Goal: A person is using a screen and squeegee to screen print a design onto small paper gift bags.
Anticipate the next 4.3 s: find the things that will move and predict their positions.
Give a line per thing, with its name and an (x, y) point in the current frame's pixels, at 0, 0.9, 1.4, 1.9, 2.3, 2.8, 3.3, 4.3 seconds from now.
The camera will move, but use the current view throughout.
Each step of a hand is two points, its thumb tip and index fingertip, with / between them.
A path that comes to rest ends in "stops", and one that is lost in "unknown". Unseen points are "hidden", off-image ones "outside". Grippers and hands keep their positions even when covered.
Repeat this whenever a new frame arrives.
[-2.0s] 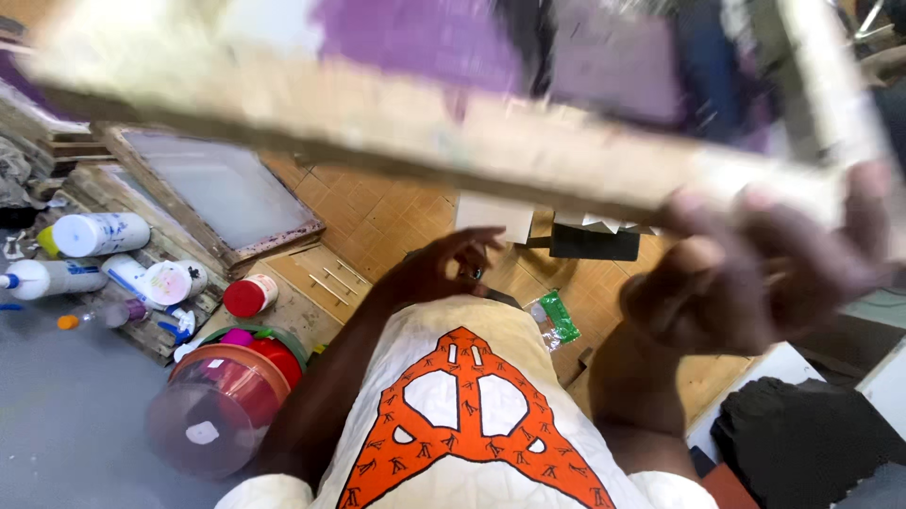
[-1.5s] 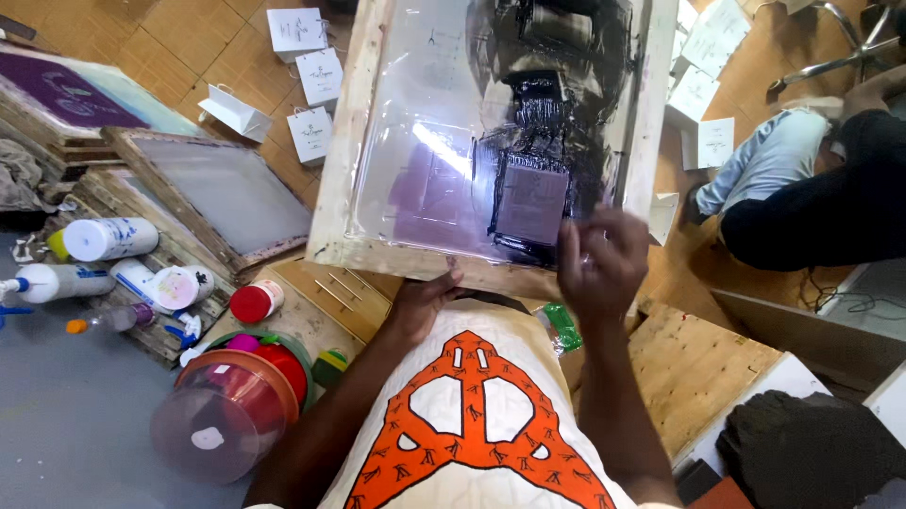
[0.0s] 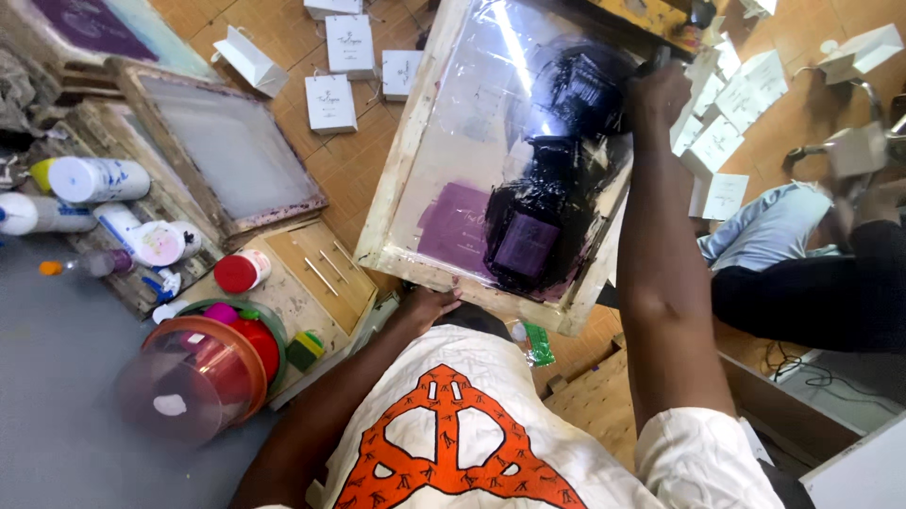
ink-covered squeegee: (644, 78) (571, 191) (532, 220) (515, 253) (515, 277) (612, 109) (597, 67) (605, 80)
right hand: (631, 80)/(647, 70) (580, 205)/(572, 180) (542, 244)/(542, 211) (527, 270)/(521, 245) (526, 289)/(523, 266) (626, 123)/(631, 105) (608, 53)/(623, 40) (586, 315)/(596, 312)

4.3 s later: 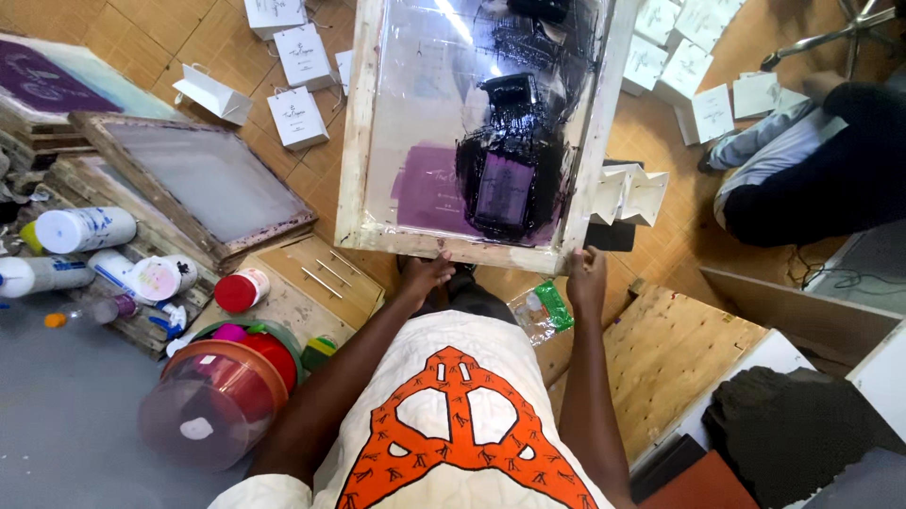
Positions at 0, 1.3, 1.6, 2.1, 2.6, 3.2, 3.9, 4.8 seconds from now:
wooden printing screen with black ink: (478, 116) hidden (705, 17) stops
white paper gift bag: hidden (491, 178) (495, 173) (495, 172) (484, 247) (335, 225) (207, 2) (207, 2)
white paper gift bag: (609, 194) (609, 194) (609, 194) (609, 194) (609, 194) (609, 194) (609, 194) (589, 207)
left hand: (446, 250)/(446, 256) (469, 223)/(443, 214) (479, 219)/(464, 206) (458, 229)/(467, 210) (433, 263)/(439, 267) (294, 232)/(315, 242) (402, 251)/(404, 257) (484, 231)/(456, 204)

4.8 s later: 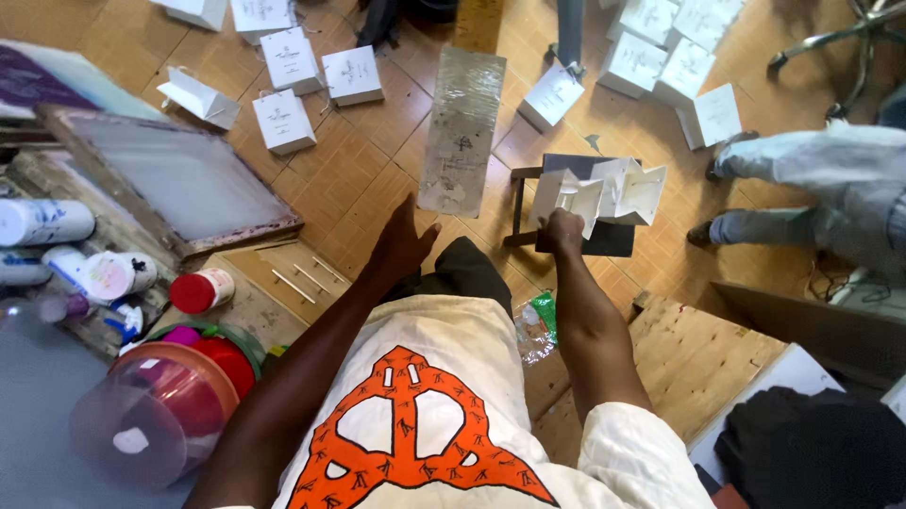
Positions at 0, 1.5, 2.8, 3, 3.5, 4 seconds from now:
white paper gift bag: (566, 202) (413, 261) (438, 155) (436, 158) (436, 166) (428, 165)
left hand: (438, 223)/(411, 194) (420, 272)/(417, 249) (435, 126)/(431, 102) (427, 124)/(410, 110) (432, 120)/(417, 114) (431, 116)/(399, 111)
right hand: (538, 220)/(552, 223) (453, 271)/(448, 263) (500, 131)/(496, 122) (498, 135)/(508, 110) (474, 149)/(492, 123) (472, 152)/(496, 150)

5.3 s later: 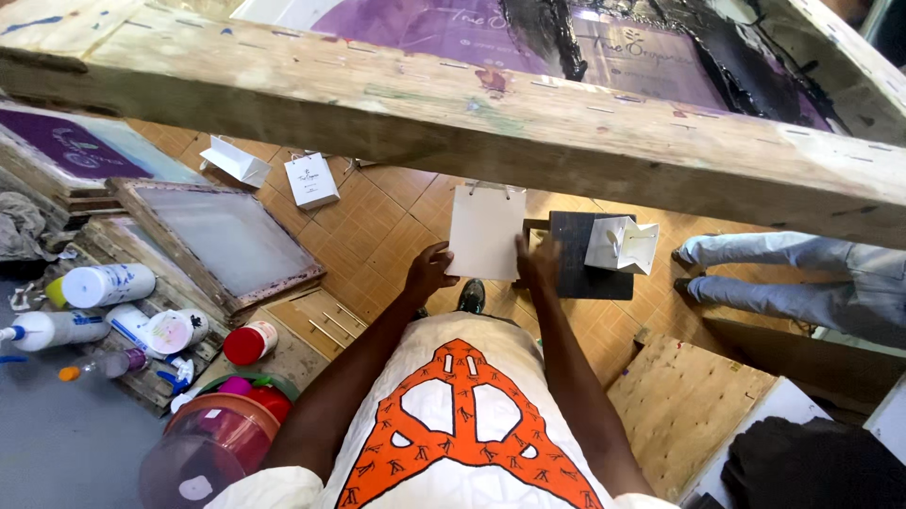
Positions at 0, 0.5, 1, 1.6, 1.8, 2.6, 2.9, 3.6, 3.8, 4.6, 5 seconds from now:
left hand: (453, 256)/(447, 242) (451, 251)/(448, 243) (454, 251)/(449, 245) (451, 254)/(448, 245) (450, 253)/(448, 245) (463, 268)/(450, 246) (459, 271)/(447, 248) (463, 274)/(456, 239) (463, 276)/(462, 243) (463, 254)/(486, 235) (463, 268)/(484, 236)
right hand: (519, 233)/(533, 231) (510, 255)/(516, 249) (513, 255)/(517, 247) (516, 255)/(518, 249) (517, 255)/(518, 248) (493, 271)/(523, 239) (491, 276)/(522, 243) (488, 279)/(518, 244) (490, 278)/(518, 244) (472, 273)/(485, 236) (549, 283)/(547, 258)

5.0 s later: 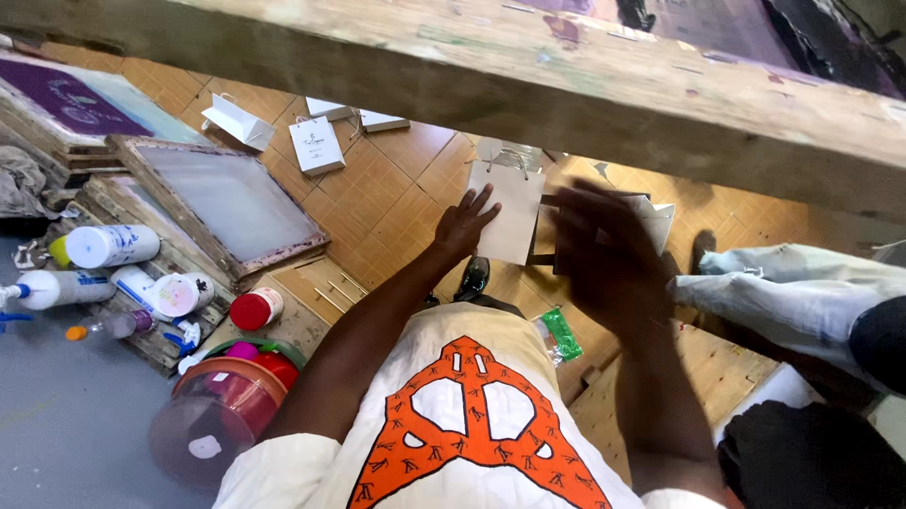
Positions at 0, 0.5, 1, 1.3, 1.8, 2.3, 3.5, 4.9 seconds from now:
wooden printing screen with black ink: (559, 54) (514, 105) (488, 130) (482, 132) (486, 130) (494, 136) (492, 154) (489, 142)
ink-covered squeegee: hidden hidden (554, 4) (554, 4) (536, 40) (539, 141) (493, 239) (555, 28)
left hand: (472, 240)/(496, 208) (485, 278)/(465, 268) (452, 272)/(438, 286) (460, 271)/(441, 280) (467, 275)/(462, 290) (470, 278)/(462, 275) (472, 278)/(466, 272) (465, 275)/(452, 290)
right hand: (567, 259)/(567, 233) (604, 270)/(618, 252) (541, 186)/(554, 191) (562, 71)/(562, 77) (551, 18)/(556, 6) (557, 161)/(547, 143) (512, 257)/(499, 235) (549, 68)/(550, 42)

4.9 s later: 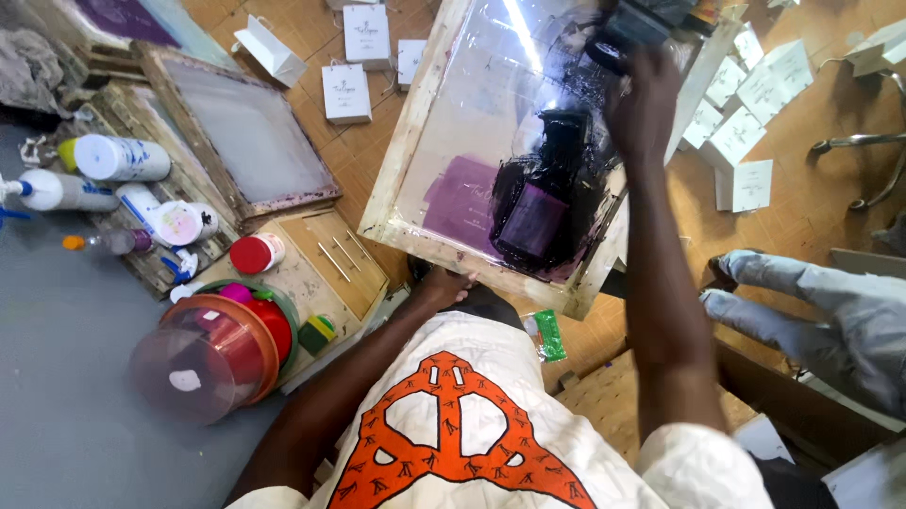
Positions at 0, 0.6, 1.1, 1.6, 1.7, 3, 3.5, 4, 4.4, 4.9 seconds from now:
wooden printing screen with black ink: (531, 141) (547, 152) (598, 152) (699, 152) (709, 134) stops
white paper gift bag: hidden hidden (557, 275) (531, 218) (534, 217) (515, 292) (545, 250) (587, 267) hidden hidden
left hand: (475, 274)/(458, 284) (435, 250)/(446, 262) (495, 225)/(490, 257) (508, 243)/(487, 226) (511, 246)/(493, 228) (491, 298)/(476, 324) (514, 282)/(487, 295) (583, 299)/(549, 276) (506, 234)/(480, 224) (509, 239)/(482, 235)
right hand: (616, 83)/(626, 54) (637, 322)/(650, 313) unknown

